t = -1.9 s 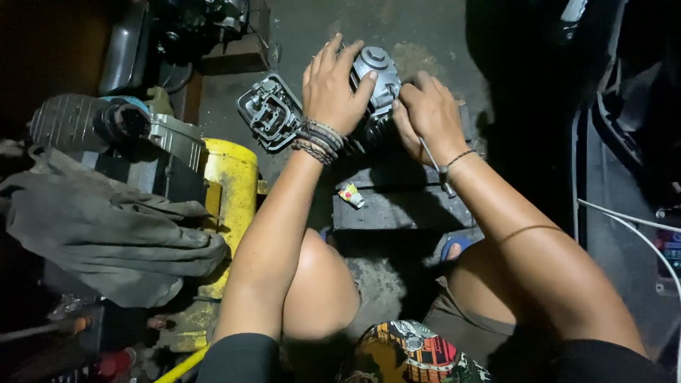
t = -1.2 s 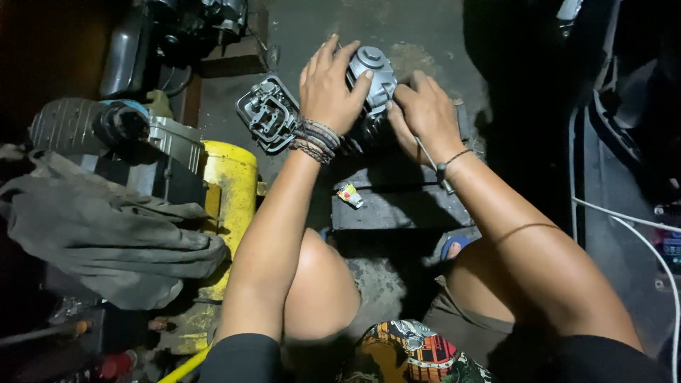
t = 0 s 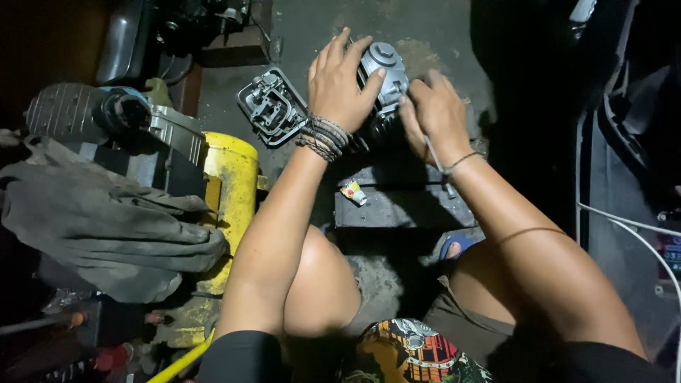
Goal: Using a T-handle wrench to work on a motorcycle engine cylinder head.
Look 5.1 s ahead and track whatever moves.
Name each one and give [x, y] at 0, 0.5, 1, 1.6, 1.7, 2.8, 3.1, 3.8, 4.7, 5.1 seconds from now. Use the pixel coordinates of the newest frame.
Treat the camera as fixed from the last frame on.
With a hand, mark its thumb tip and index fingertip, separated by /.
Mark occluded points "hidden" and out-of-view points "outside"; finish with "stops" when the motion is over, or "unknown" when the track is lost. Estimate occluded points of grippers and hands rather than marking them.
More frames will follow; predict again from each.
left hand: [380, 73]/[367, 39] [379, 72]/[366, 39] [381, 73]/[367, 38] [356, 65]/[360, 36] [357, 65]/[360, 37] stops

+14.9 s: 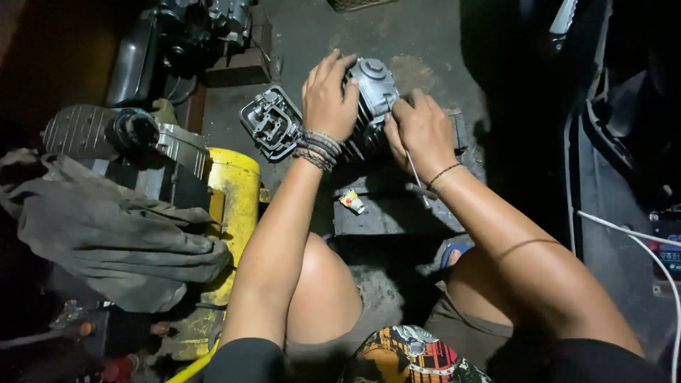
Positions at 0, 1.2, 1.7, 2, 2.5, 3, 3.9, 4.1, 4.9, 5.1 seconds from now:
metal T-handle wrench: [411, 162] [416, 166] [417, 165] [427, 156] [452, 122] [449, 128] [448, 130] [440, 137] [456, 124] [449, 137]
right hand: [390, 119]/[398, 120] [393, 117]/[401, 114] [395, 118]/[401, 114] [397, 114]/[400, 113] [403, 109]/[414, 121] [403, 112]/[405, 117] [399, 109]/[402, 109] [394, 113]/[400, 115] [404, 107]/[409, 110] [400, 116]/[401, 115]

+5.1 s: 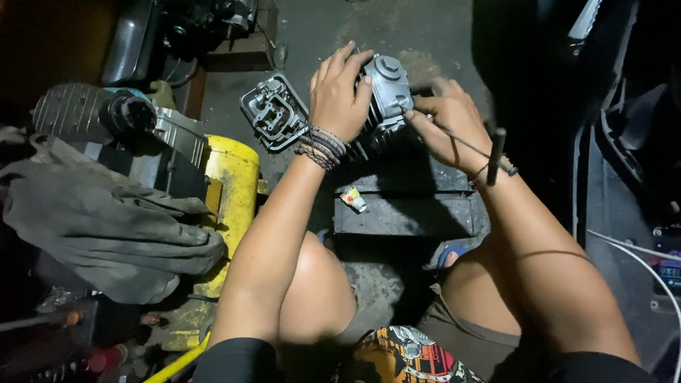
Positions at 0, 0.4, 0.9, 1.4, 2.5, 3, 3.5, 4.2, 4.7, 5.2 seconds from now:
metal T-handle wrench: [461, 140] [460, 141] [453, 146] [450, 147] [446, 149] [461, 143] [474, 124] [466, 129] [471, 131] [472, 130]
left hand: [366, 81]/[369, 53] [367, 81]/[370, 54] [368, 82]/[371, 54] [368, 80]/[370, 54] [367, 82]/[370, 55] [368, 82]/[370, 55] [368, 83]/[370, 55] [386, 88]/[372, 56] stops
right hand: [412, 115]/[412, 113] [416, 110]/[417, 111] [410, 118]/[416, 120] [410, 117]/[412, 120] [417, 116]/[423, 125] [416, 114]/[421, 124] [421, 107]/[419, 120] [417, 113]/[418, 129] [417, 115]/[415, 134] [418, 114]/[419, 121]

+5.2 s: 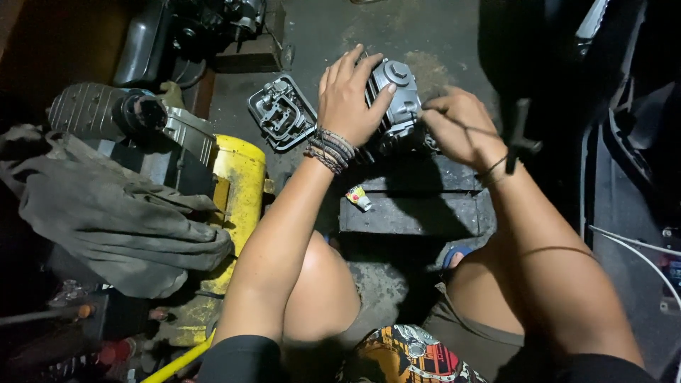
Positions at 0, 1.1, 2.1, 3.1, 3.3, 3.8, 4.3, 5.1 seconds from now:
metal T-handle wrench: [479, 130] [468, 134] [474, 131] [452, 153] [457, 148] [456, 151] [460, 149] [460, 147]

